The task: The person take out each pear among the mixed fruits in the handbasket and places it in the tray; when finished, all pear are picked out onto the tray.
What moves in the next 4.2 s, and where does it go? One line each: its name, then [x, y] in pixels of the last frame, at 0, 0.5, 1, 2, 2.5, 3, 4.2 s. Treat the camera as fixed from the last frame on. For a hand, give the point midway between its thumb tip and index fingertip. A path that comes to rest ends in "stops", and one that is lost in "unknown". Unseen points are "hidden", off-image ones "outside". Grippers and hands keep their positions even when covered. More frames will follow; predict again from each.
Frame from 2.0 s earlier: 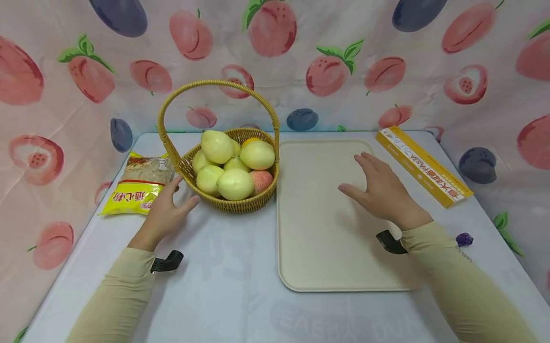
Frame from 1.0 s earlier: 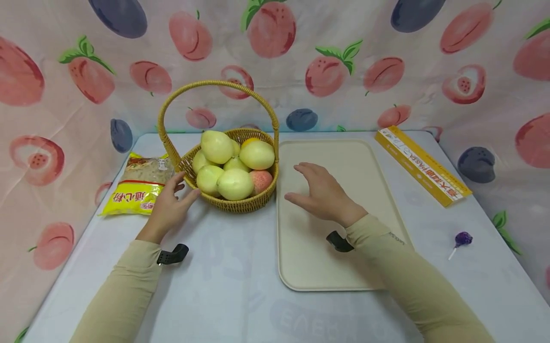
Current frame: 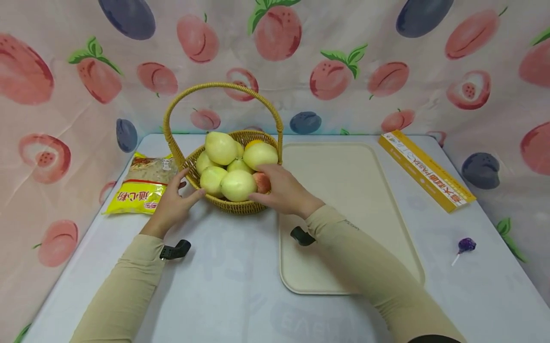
pale yellow-green pear: [239, 186] [239, 186] [238, 185] [242, 183] [247, 181] [255, 179] [295, 154]
right hand: [253, 184] [241, 182] [237, 180] [239, 182] [243, 180] [252, 177] [295, 151]

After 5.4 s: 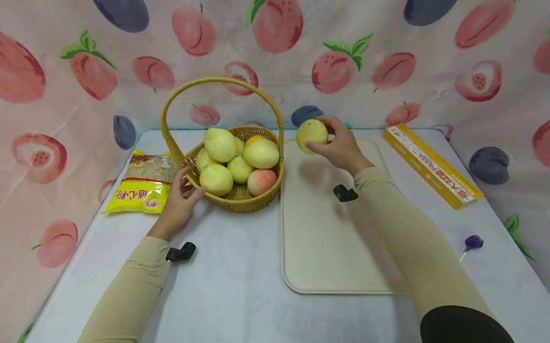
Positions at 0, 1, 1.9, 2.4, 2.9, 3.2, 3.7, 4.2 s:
pale yellow-green pear: [312, 136] [305, 139] [300, 145] [297, 141] [292, 139] stops
right hand: [313, 131] [305, 134] [302, 139] [302, 137] [298, 136] [300, 136] [307, 139] [299, 143]

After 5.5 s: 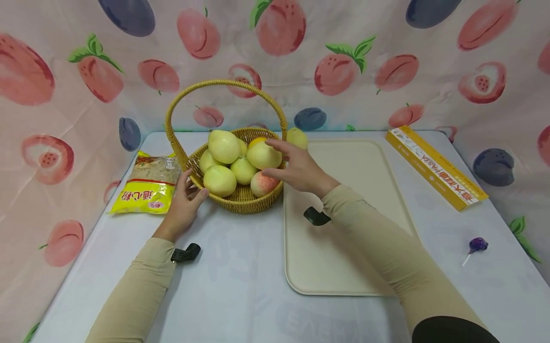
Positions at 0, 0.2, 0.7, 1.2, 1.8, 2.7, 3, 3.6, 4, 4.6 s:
right hand: [265, 156] [260, 155] [253, 151] [255, 151] [254, 149] [256, 150] [255, 151] [257, 154] stops

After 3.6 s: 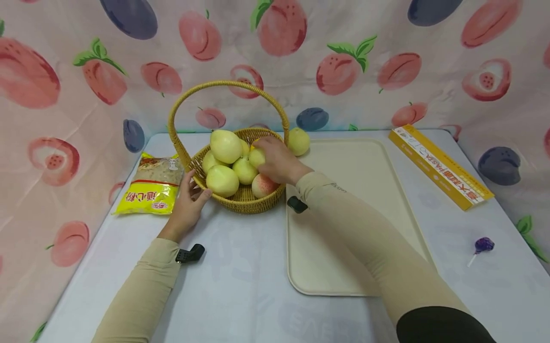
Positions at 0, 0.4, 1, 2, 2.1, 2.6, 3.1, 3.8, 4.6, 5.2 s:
pale yellow-green pear: [260, 156] [259, 156] [266, 156] [284, 162] [285, 163] [288, 164] [291, 165] [314, 159] [346, 148] [355, 147]
right hand: [259, 154] [258, 155] [262, 155] [282, 159] [283, 159] [289, 160] [294, 162] [319, 157] [349, 146] [357, 143]

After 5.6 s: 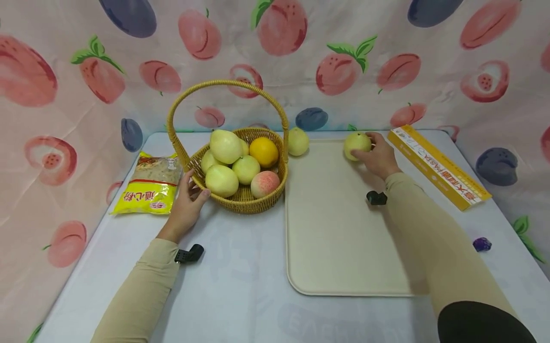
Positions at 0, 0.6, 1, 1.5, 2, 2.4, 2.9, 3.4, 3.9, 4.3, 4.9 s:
right hand: [359, 142] [357, 138] [357, 135] [357, 135] [361, 128] [346, 132] [317, 150] [278, 164] [258, 163] [247, 165] [230, 176]

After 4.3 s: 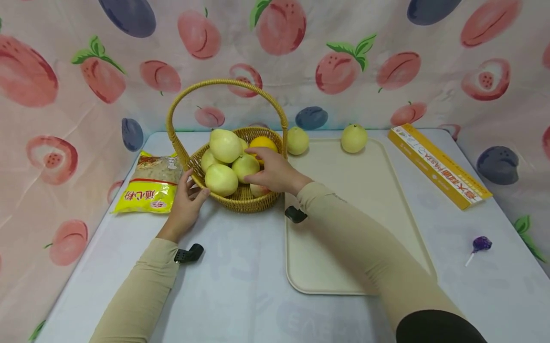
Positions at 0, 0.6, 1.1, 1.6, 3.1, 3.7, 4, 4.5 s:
pale yellow-green pear: [222, 180] [222, 180] [220, 179] [221, 180] [220, 179] [227, 177] [233, 173] [250, 167]
right hand: [246, 165] [229, 175] [223, 177] [225, 177] [222, 176] [229, 175] [235, 168] [254, 164]

